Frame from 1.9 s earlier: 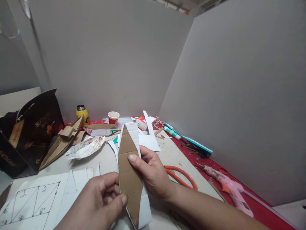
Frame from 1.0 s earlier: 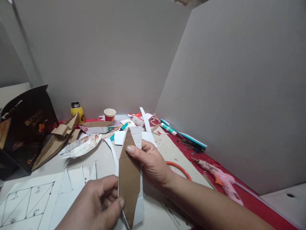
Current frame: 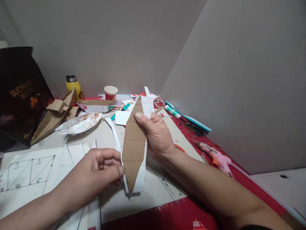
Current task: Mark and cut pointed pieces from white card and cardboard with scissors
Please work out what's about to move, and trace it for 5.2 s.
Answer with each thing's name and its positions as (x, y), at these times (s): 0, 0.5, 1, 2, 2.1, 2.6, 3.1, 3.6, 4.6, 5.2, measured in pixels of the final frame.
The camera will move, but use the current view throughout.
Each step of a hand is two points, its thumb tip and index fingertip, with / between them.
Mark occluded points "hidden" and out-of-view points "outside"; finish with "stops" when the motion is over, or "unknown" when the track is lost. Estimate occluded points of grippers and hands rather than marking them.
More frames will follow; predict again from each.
pointed brown cardboard template stacked on white card: (135, 144) (134, 141) (133, 144) (135, 144) (134, 144) (130, 156) (129, 158) (132, 159) (131, 160) (134, 161)
left hand: (130, 174)/(133, 173) (135, 177)/(128, 177) (136, 178)/(129, 179) (130, 158)/(127, 179) (131, 157)/(128, 169) (122, 151)/(115, 133) (125, 158)/(113, 137) (128, 161)/(115, 136) (124, 161)/(115, 133) (130, 175)/(140, 154)
right hand: (135, 113)/(132, 116) (136, 112)/(134, 115) (136, 112)/(133, 114) (137, 113)/(134, 114) (136, 113)/(133, 115) (130, 122)/(126, 124) (132, 127)/(122, 127) (137, 119)/(130, 123) stops

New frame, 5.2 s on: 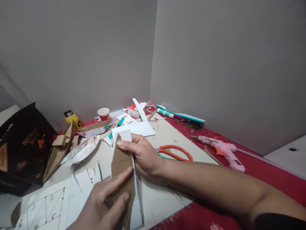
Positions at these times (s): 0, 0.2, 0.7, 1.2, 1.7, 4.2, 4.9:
pointed brown cardboard template stacked on white card: (124, 178) (108, 168) (80, 151) (60, 156) (48, 161) (47, 201) (40, 211)
scissors with orange and green handles: (165, 151) (163, 152) (159, 153) (169, 148) (127, 166) hidden hidden
left hand: (128, 192)/(132, 169) (113, 174)/(109, 152) (86, 157)/(72, 137) (69, 155)/(51, 135) (62, 161)/(41, 139) (9, 162)/(27, 141) (3, 153)/(26, 147)
right hand: (116, 143)/(116, 146) (106, 129)/(110, 141) (175, 162)/(168, 157) (165, 154)/(173, 155) (91, 199)/(111, 171) unknown

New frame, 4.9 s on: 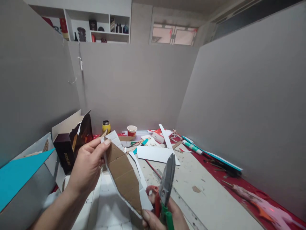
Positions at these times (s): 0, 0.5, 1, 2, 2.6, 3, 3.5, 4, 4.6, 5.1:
pointed brown cardboard template stacked on white card: (124, 175) (122, 168) (126, 167) (130, 147) (99, 129) (102, 130) (106, 132) (108, 134) stops
scissors with orange and green handles: hidden (165, 200) (164, 193) (179, 179) (147, 194) (146, 196) (146, 194) (145, 191) (146, 194) (147, 194)
left hand: (112, 138)/(116, 138) (109, 137)/(110, 143) (116, 135)/(117, 142) (145, 173)/(145, 172) (121, 150)/(121, 148) (126, 152)/(126, 153) (130, 156)/(130, 158) (131, 157)/(130, 159) stops

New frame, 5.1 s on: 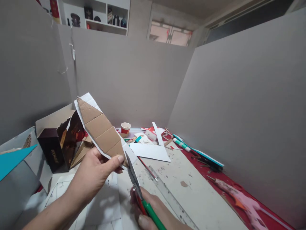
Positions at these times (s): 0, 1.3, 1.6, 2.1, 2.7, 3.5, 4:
pointed brown cardboard template stacked on white card: (101, 130) (102, 132) (102, 132) (107, 138) (108, 140) (110, 142) (112, 142)
scissors with orange and green handles: (139, 192) (140, 193) (140, 193) (141, 189) (142, 191) (143, 193) (145, 189)
left hand: (125, 155)/(125, 158) (126, 155)/(126, 157) (126, 155)/(126, 157) (131, 160)/(131, 162) (134, 162)/(134, 167) (137, 166)/(136, 173) (137, 168)/(135, 174)
right hand: (138, 221)/(135, 208) (139, 215)/(146, 217) (139, 211)/(148, 218) (139, 209)/(144, 214) (139, 210)/(147, 216) (140, 210)/(146, 218) (144, 208)/(145, 212)

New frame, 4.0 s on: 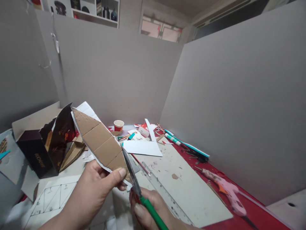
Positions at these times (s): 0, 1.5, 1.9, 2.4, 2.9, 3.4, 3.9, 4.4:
pointed brown cardboard template stacked on white card: (101, 142) (105, 141) (109, 146) (110, 147) (109, 146) (114, 152) (118, 161) (113, 163)
scissors with orange and green handles: (137, 188) (137, 187) (137, 183) (137, 183) (136, 182) (155, 170) (151, 190) (141, 199)
left hand: (128, 168)/(126, 174) (126, 175)/(126, 177) (129, 179)/(128, 181) (130, 181)/(130, 182) (129, 180)/(129, 180) (136, 179)/(137, 176) (118, 154)/(118, 159) (121, 160)/(117, 156)
right hand: (136, 208)/(137, 211) (136, 209)/(136, 214) (137, 203)/(132, 205) (135, 200)/(128, 204) (131, 204)/(128, 200) (133, 189)/(138, 189) (138, 203)/(139, 200) (137, 216)/(144, 209)

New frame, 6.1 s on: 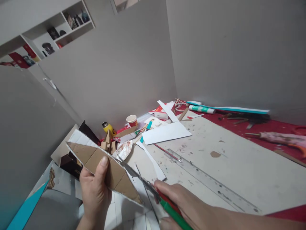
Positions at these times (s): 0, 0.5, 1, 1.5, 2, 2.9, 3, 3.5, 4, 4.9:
pointed brown cardboard template stacked on white card: (103, 167) (120, 173) (127, 177) (128, 175) (130, 179) (125, 178) (125, 179) (126, 179) stops
scissors with orange and green handles: (152, 188) (153, 189) (154, 187) (154, 186) (154, 184) (155, 180) stops
left hand: (104, 154)/(100, 146) (121, 158)/(115, 151) (126, 161)/(121, 152) (129, 162)/(123, 153) (134, 163)/(132, 160) (132, 165)/(133, 161) (132, 167)/(134, 161) (134, 167)/(136, 164) (134, 167)/(136, 162) (137, 170)/(138, 169)
right hand: (157, 224)/(162, 210) (155, 216)/(160, 207) (154, 214)/(157, 209) (151, 210)/(161, 211) (152, 202)/(155, 205) (153, 200)/(160, 201) (153, 200)/(157, 199) (153, 200)/(156, 201) (156, 201)/(160, 206) (157, 202)/(162, 201)

